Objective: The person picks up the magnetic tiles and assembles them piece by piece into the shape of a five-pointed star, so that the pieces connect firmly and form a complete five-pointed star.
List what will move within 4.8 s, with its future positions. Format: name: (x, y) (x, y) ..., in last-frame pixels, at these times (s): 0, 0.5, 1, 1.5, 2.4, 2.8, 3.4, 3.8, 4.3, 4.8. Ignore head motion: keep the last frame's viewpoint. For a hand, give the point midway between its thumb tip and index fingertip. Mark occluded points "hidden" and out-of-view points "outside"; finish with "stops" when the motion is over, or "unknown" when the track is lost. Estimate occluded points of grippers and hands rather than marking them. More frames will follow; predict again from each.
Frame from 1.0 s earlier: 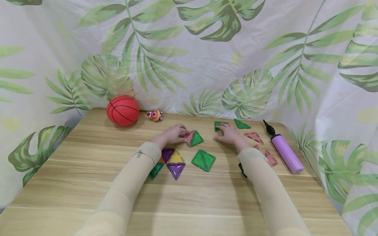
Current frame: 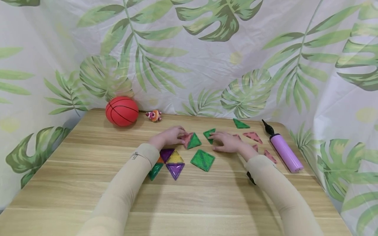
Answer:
green two-triangle tile square: (203, 160) (203, 160) (203, 160) (203, 160) (203, 160) (203, 160) (203, 160) (203, 160) (200, 164) (200, 168)
pink triangle tile: (236, 136) (235, 137) (233, 138) (232, 139) (227, 141) (220, 139) stops
pink triangle tile: (255, 148) (255, 148) (255, 148) (255, 148) (255, 148) (255, 148) (255, 148) (255, 148) (253, 152) (241, 155)
left hand: (180, 138) (195, 141) (200, 144) unknown
right hand: (203, 142) (217, 137) (229, 137) (228, 139) (220, 141) (213, 138) (216, 138) (232, 141) (247, 151) (235, 154)

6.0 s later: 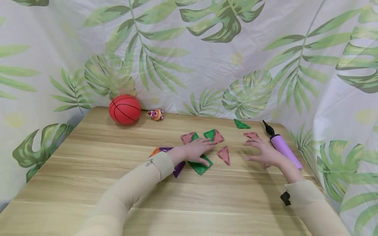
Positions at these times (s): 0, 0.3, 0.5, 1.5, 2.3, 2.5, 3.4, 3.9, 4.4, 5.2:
pink triangle tile: (268, 158) (268, 158) (269, 160) (249, 157) (232, 156) stops
pink triangle tile: (252, 135) (252, 135) (252, 135) (252, 135) (252, 135) (252, 135) (250, 136) (244, 137) (237, 141) (235, 139)
left hand: (206, 154) (210, 161) (210, 163) (207, 159) (208, 159) unknown
right hand: (238, 151) (254, 157) (257, 159) (239, 158) (222, 155) (222, 154) (240, 139) (233, 141) (227, 144) (225, 139)

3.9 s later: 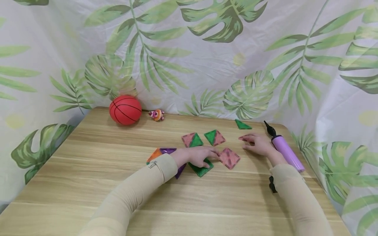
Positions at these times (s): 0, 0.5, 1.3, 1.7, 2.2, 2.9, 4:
green triangle tile: (242, 125) (242, 125) (242, 125) (242, 125) (242, 125) (240, 124) (250, 134)
pink triangle tile: (245, 138) (238, 141) (236, 140) stops
right hand: (235, 142) (229, 145) (226, 139) (225, 142) (233, 133) (233, 129) (243, 133)

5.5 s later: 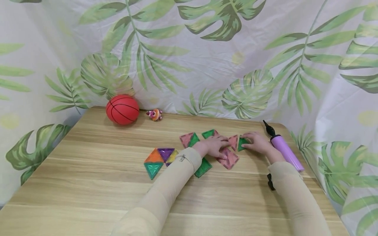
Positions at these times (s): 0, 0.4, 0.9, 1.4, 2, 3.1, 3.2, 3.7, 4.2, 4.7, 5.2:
multicolored five-triangle tile assembly: (162, 159) (162, 159) (162, 159) (162, 159) (162, 159) (165, 162) (165, 162) (165, 163) (167, 162) (168, 161) (171, 160)
right hand: (234, 141) (232, 139) (226, 130) (205, 134) (174, 147) (168, 155) (169, 155) (167, 151) (165, 146) (167, 144) (169, 143)

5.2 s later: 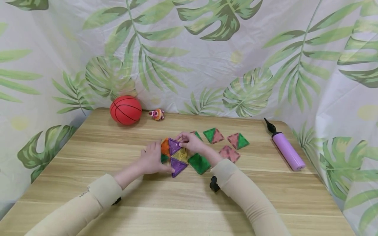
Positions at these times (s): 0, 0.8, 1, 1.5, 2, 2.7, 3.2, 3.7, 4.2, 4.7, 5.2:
multicolored five-triangle tile assembly: (173, 157) (171, 156) (171, 156) (171, 157) (169, 158) (169, 159) (170, 160) (171, 161) (176, 164) (189, 166) (192, 168)
green two-triangle tile square: (200, 163) (200, 163) (200, 163) (200, 163) (200, 163) (200, 163) (198, 162) (198, 163) (202, 158) (203, 152) (198, 150)
left hand: (161, 153) (161, 154) (161, 155) (162, 153) (161, 156) (161, 157) (161, 158) (162, 159) (167, 162) (178, 163) (181, 149)
right hand: (171, 142) (174, 145) (174, 147) (173, 149) (173, 150) (182, 150) (190, 160) (189, 163) (193, 157) (194, 152) (190, 150)

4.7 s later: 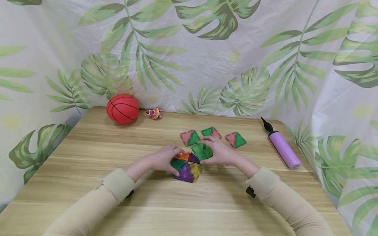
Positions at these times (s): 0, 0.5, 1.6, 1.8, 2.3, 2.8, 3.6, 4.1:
green two-triangle tile square: (201, 151) (196, 150) (187, 146) (186, 146) (185, 146) (184, 148) (184, 151) (183, 153)
left hand: (176, 163) (179, 148) (174, 141) (175, 140) (173, 141) (172, 144) (175, 143) (173, 147)
right hand: (192, 152) (188, 150) (186, 138) (185, 137) (182, 137) (182, 141) (190, 141) (213, 144)

